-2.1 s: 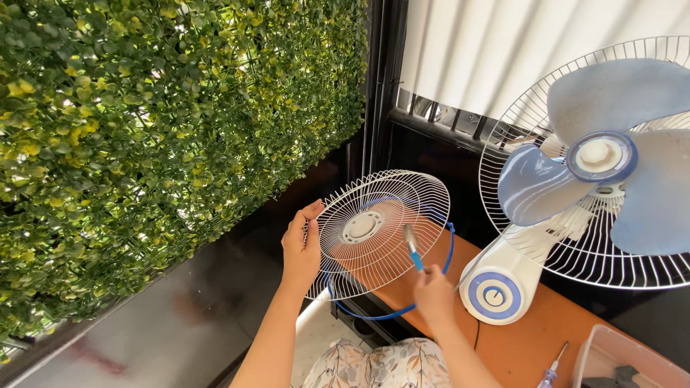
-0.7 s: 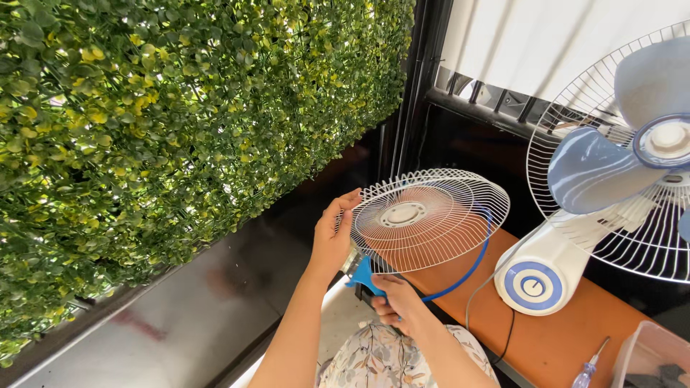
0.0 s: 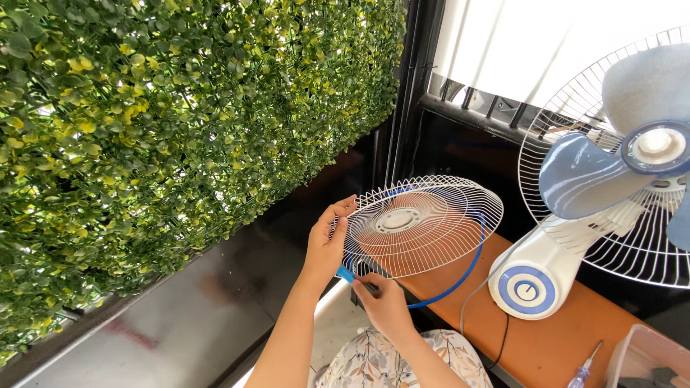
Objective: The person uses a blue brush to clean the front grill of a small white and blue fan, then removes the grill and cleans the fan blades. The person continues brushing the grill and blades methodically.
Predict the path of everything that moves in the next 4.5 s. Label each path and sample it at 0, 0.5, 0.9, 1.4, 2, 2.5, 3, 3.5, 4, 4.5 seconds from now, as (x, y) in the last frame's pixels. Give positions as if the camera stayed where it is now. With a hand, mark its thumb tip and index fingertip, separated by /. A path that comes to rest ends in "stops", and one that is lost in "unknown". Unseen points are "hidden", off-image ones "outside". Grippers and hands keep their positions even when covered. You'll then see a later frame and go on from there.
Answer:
blue-handled paintbrush: (346, 275) (432, 254) (392, 254) (372, 260) (383, 231) (415, 208) (447, 210) (446, 207) (404, 228) (366, 269)
white wire front fan grill: (408, 224) (396, 222) (387, 218) (387, 219) (388, 222) (392, 220) (403, 221) (402, 220) (410, 221) (409, 221)
left hand: (347, 216)/(356, 214) (337, 219)/(343, 221) (328, 216)/(337, 207) (328, 213)/(337, 203) (336, 212)/(343, 203) (346, 208)/(354, 195) (355, 206)/(366, 196) (353, 199)/(365, 191) (352, 194)/(372, 190) (356, 194)/(367, 188)
right hand: (355, 284)/(356, 288) (443, 268)/(448, 266) (395, 268)/(392, 272) (383, 272)/(382, 278) (390, 248)/(390, 250) (417, 227)/(415, 232) (453, 217)/(447, 221) (449, 223)/(443, 230) (412, 243)/(414, 246) (377, 279)/(381, 272)

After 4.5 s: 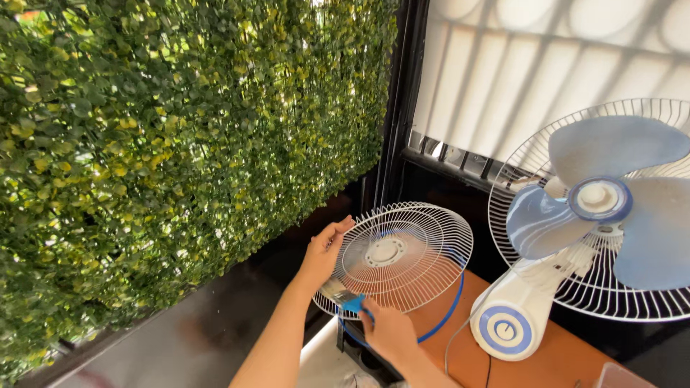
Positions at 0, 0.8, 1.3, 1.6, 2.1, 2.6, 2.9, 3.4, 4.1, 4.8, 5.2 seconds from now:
blue-handled paintbrush: (350, 302) (356, 301) (365, 305) (389, 264) (396, 267) (395, 258) (439, 289) (440, 286) (449, 267) (415, 301) (420, 283)
left hand: (343, 231)/(353, 225) (335, 238)/(346, 230) (345, 237)/(352, 236) (350, 235)/(359, 228) (355, 238)/(363, 232) (353, 234)/(361, 226) (353, 228)/(361, 221) (358, 227)/(364, 216) (356, 229)/(364, 222) (347, 230)/(356, 221) (347, 228)/(358, 220)
right hand: (360, 311)/(364, 304) (368, 315)/(370, 301) (376, 316)/(378, 304) (396, 285)/(402, 275) (406, 284)/(411, 282) (402, 280)/(408, 275) (437, 295)/(444, 298) (442, 298)/(442, 304) (446, 276)/(440, 287) (421, 311)/(419, 324) (421, 301)/(422, 291)

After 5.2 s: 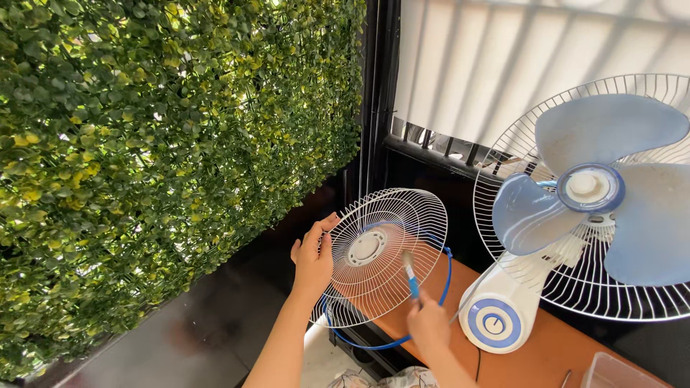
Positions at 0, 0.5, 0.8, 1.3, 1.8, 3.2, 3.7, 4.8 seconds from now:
blue-handled paintbrush: (413, 282) (421, 255) (398, 299) (403, 298) (477, 283) (493, 312) (467, 318) (421, 254)
white wire front fan grill: (373, 252) (374, 251) (378, 253) (380, 255) (374, 269) (375, 270) (370, 255) (386, 276)
left hand: (327, 235)/(339, 225) (329, 234)/(339, 224) (329, 236)/(340, 225) (330, 240)/(340, 230) (322, 237)/(320, 247) (355, 231)/(364, 214) (355, 219)/(368, 216) (363, 210)/(360, 207)
right hand: (414, 302)/(416, 291) (431, 278)/(431, 262) (412, 320)/(410, 300) (415, 313)/(418, 302) (483, 313)/(485, 301) (503, 341)/(503, 328) (473, 344)/(478, 332) (443, 275)/(439, 253)

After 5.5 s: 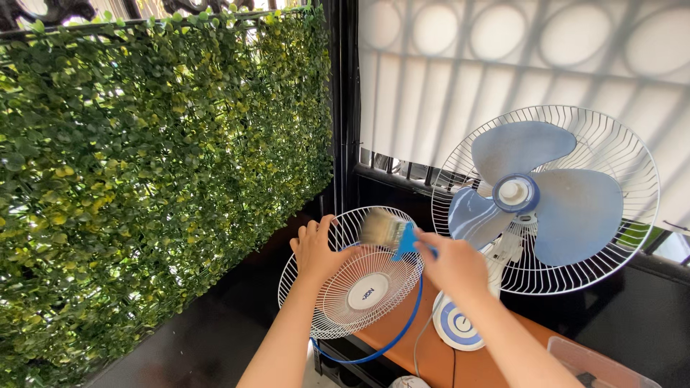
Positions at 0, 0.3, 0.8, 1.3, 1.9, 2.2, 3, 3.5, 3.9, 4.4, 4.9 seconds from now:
blue-handled paintbrush: (401, 237) (417, 231) (436, 242) (402, 252) (366, 274) (409, 279) (417, 278) (422, 278) (432, 221) (419, 235) (380, 238)
white wire front fan grill: (358, 278) (353, 277) (349, 276) (349, 276) (339, 274) (336, 278) (332, 282) (334, 282) (367, 263) (369, 276) (363, 277)
left hand: (359, 254)/(333, 221) (356, 251)/(326, 219) (349, 251)/(318, 218) (346, 250)/(315, 219) (331, 243)/(299, 217) (326, 249)/(293, 225) (316, 258)/(299, 216) (337, 224)/(313, 233) (318, 231)/(308, 250) (356, 250)/(338, 216) (362, 258)/(339, 212)
right hand: (418, 247)/(417, 235) (430, 240)/(430, 227) (446, 242)/(448, 235) (416, 264)/(417, 252) (380, 288)/(380, 274) (419, 283)/(423, 277) (431, 283)/(434, 284) (439, 287)/(442, 278) (446, 233)/(450, 224) (431, 240)/(433, 233) (393, 243)/(394, 231)

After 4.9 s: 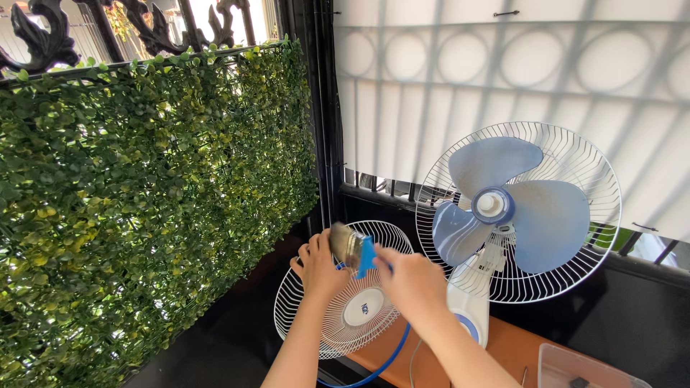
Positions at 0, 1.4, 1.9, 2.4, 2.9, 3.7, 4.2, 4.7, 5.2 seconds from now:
blue-handled paintbrush: (363, 255) (344, 290) (390, 287) (392, 270) (381, 245) (395, 312) (425, 338) (456, 345) (463, 353)
white wire front fan grill: (351, 294) (332, 298) (331, 296) (333, 298) (341, 299) (326, 298) (338, 273) (346, 302) (354, 301)
left hand: (349, 276)/(325, 231) (315, 278)/(289, 239) (310, 277)/(282, 243) (316, 280)/(291, 243) (324, 280)/(301, 243) (305, 293)/(269, 256) (337, 301)/(325, 284) (359, 356)/(362, 348) (379, 358)/(376, 340)
right hand: (376, 259)/(377, 247) (361, 300)/(362, 291) (400, 292)/(402, 284) (405, 275)/(409, 272) (396, 246)/(400, 245) (408, 318)/(414, 316) (433, 355)/(432, 356) (465, 368)/(466, 368) (474, 375)/(474, 376)

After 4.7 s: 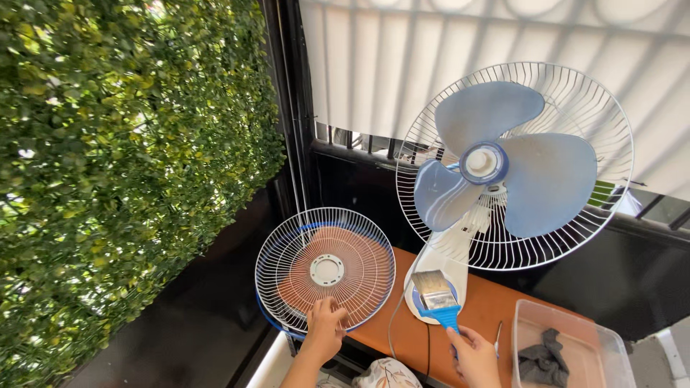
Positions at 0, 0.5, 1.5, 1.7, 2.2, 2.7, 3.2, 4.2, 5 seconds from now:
blue-handled paintbrush: (440, 308) (448, 318) (592, 258) (605, 259) (630, 251) (600, 212) (591, 175) (556, 153) (554, 226)
white fan with blue blades: (483, 165) (483, 165) (491, 162) (498, 162) (507, 172) (490, 168) (485, 170) (466, 169) (482, 169)
left hand: (342, 328)/(345, 320) (363, 328)/(359, 311) (405, 219)/(400, 203) (406, 222)/(400, 203) (410, 233)/(398, 214) (403, 241)/(387, 226) (438, 221)/(377, 218) (424, 226)/(390, 218) (435, 228)/(398, 220)
right hand: (449, 332)/(449, 330) (459, 339)/(458, 339) (557, 271)/(555, 265) (558, 264)/(565, 263) (567, 260)/(573, 259) (567, 233)/(570, 235) (596, 211)/(599, 183) (557, 185)/(558, 157) (569, 253)/(562, 232)

